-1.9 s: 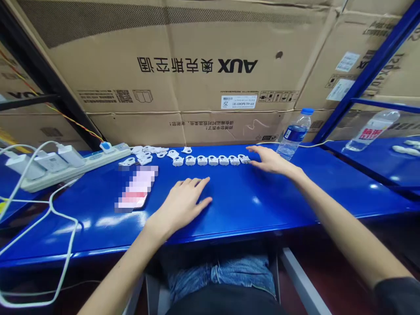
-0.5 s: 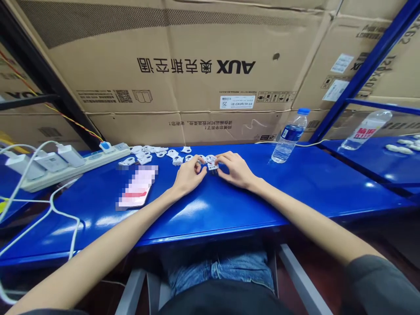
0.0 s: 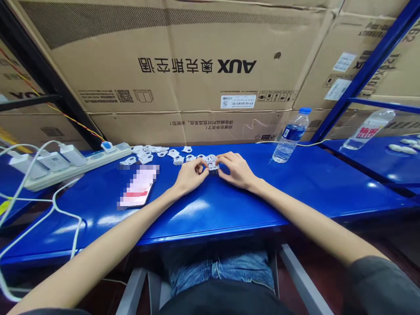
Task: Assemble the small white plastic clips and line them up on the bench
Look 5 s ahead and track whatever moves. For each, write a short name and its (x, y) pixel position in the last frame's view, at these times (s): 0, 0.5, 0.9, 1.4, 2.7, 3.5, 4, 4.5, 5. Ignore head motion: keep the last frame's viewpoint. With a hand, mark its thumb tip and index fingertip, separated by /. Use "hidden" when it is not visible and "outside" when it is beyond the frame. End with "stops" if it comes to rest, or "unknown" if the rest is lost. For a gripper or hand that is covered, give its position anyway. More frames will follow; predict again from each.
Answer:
white plastic clip: (212, 162) (222, 152) (244, 156) stops
white plastic clip: (234, 159) (234, 159) (234, 159) (234, 159) (213, 165) (226, 153) (233, 158) (232, 157) hidden
left hand: (207, 169)/(207, 170) (207, 167)/(206, 170) (208, 175)/(209, 177) (208, 178)/(210, 179) (207, 172)/(207, 172) (206, 175)/(206, 175) (207, 176)/(208, 177) (207, 176)/(210, 177) (204, 171)/(207, 171)
right hand: (219, 169)/(215, 166) (228, 160)/(226, 156) (249, 159)/(247, 157) (240, 161)/(237, 156) (217, 175)/(214, 170) (229, 162)/(227, 157) (235, 162)/(234, 158) (226, 165)/(224, 158) (225, 164)/(222, 157)

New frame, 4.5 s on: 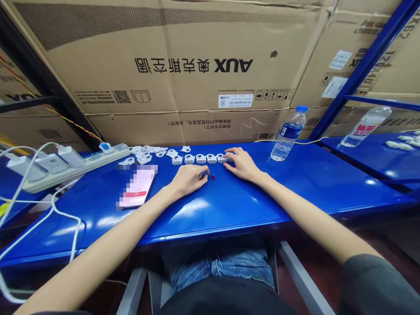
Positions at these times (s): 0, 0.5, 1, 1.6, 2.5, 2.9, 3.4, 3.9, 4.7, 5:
white plastic clip: (222, 158) (219, 155) (210, 159) (209, 160) (212, 159) (221, 154) (221, 157) (221, 158) hidden hidden
left hand: (205, 176)/(208, 177) (203, 170)/(205, 170) (206, 167)/(206, 165) (206, 167)/(205, 168) (206, 169)/(206, 170) (205, 175)/(207, 175) (204, 176)/(207, 177) (203, 175)/(207, 174) (199, 169)/(201, 169) (199, 169)/(201, 169)
right hand: (225, 164)/(222, 158) (223, 163)/(220, 157) (217, 169)/(212, 164) (216, 170)/(211, 164) (219, 168)/(215, 162) (225, 163)/(223, 158) (225, 163)/(222, 157) (226, 163)/(223, 158) (213, 165)/(213, 159) (213, 164)/(212, 160)

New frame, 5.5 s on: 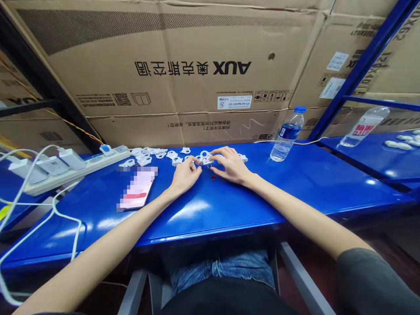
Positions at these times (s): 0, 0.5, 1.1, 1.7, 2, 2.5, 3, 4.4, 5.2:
left hand: (199, 168)/(200, 165) (200, 165)/(201, 166) (205, 174)/(207, 175) (205, 178)/(208, 178) (203, 177)/(205, 177) (203, 177)/(206, 179) (192, 165)/(194, 164) (200, 169)/(201, 170) (202, 177)/(205, 178)
right hand: (212, 167)/(209, 161) (211, 169)/(208, 163) (213, 165)/(212, 160) (213, 165)/(212, 160) (209, 165)/(207, 158) (204, 164)/(202, 160) stops

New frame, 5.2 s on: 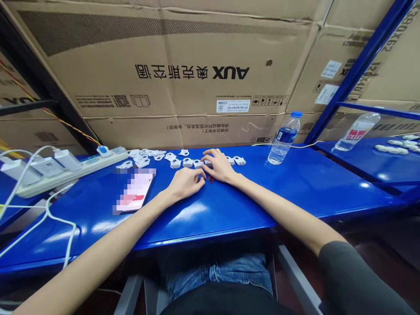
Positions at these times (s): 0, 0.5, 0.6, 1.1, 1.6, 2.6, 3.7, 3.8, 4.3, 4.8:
white plastic clip: (187, 162) (186, 161) (187, 161) (185, 158) (205, 163) (204, 164) (204, 160) (202, 159) (187, 161) (187, 164)
left hand: (201, 179)/(204, 180) (190, 161)/(193, 162) (186, 158)/(190, 158) (179, 158)/(182, 158) (198, 169)/(199, 169) (200, 169)/(198, 172) (202, 180)/(205, 180) stops
right hand: (203, 164)/(201, 162) (197, 165)/(196, 164) (196, 164)/(196, 163) (190, 162)/(189, 161) (211, 168)/(208, 167) (210, 168)/(208, 167) (211, 163)/(209, 163) (208, 163)/(207, 162) (191, 161)/(190, 162) (181, 163)/(180, 161)

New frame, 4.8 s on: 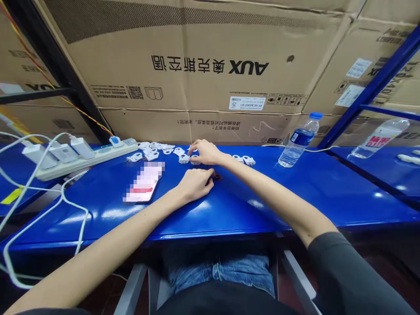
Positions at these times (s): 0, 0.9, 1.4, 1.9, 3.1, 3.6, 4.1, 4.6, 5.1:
white plastic clip: (184, 159) (202, 150) (215, 158) (216, 160) (220, 158) (210, 154) (184, 161) stops
left hand: (210, 178)/(212, 178) (208, 174)/(209, 175) (207, 163)/(207, 159) (209, 165)/(209, 165) (213, 177)/(214, 178) (213, 176)/(211, 177) (215, 180)/(213, 181) (214, 182)/(213, 180) (217, 204)/(209, 180)
right hand: (190, 159)/(189, 156) (208, 154)/(207, 152) (221, 165)/(219, 164) (222, 167)/(220, 165) (225, 163)/(224, 162) (214, 158)/(214, 157) (185, 162)/(188, 160) (208, 160)/(207, 154) (221, 206)/(226, 180)

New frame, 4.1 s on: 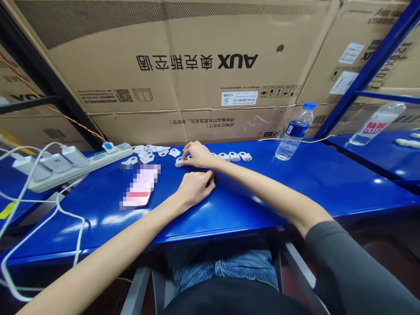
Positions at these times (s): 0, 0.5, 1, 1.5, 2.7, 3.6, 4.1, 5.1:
white plastic clip: (245, 157) (245, 157) (245, 157) (245, 157) (245, 157) (245, 157) (249, 157) (224, 173)
left hand: (212, 179)/(210, 180) (210, 181)/(210, 179) (214, 203)/(206, 180) (210, 192)/(201, 172) (196, 145)/(188, 131) (213, 181)/(219, 176) (215, 176)/(216, 178) (215, 167)/(215, 169)
right hand: (181, 163)/(183, 161) (203, 159)/(201, 153) (219, 204)/(223, 178) (222, 183)/(228, 157) (232, 144)/(232, 131) (243, 159)/(240, 146) (252, 163)/(249, 158) (226, 179)/(226, 177)

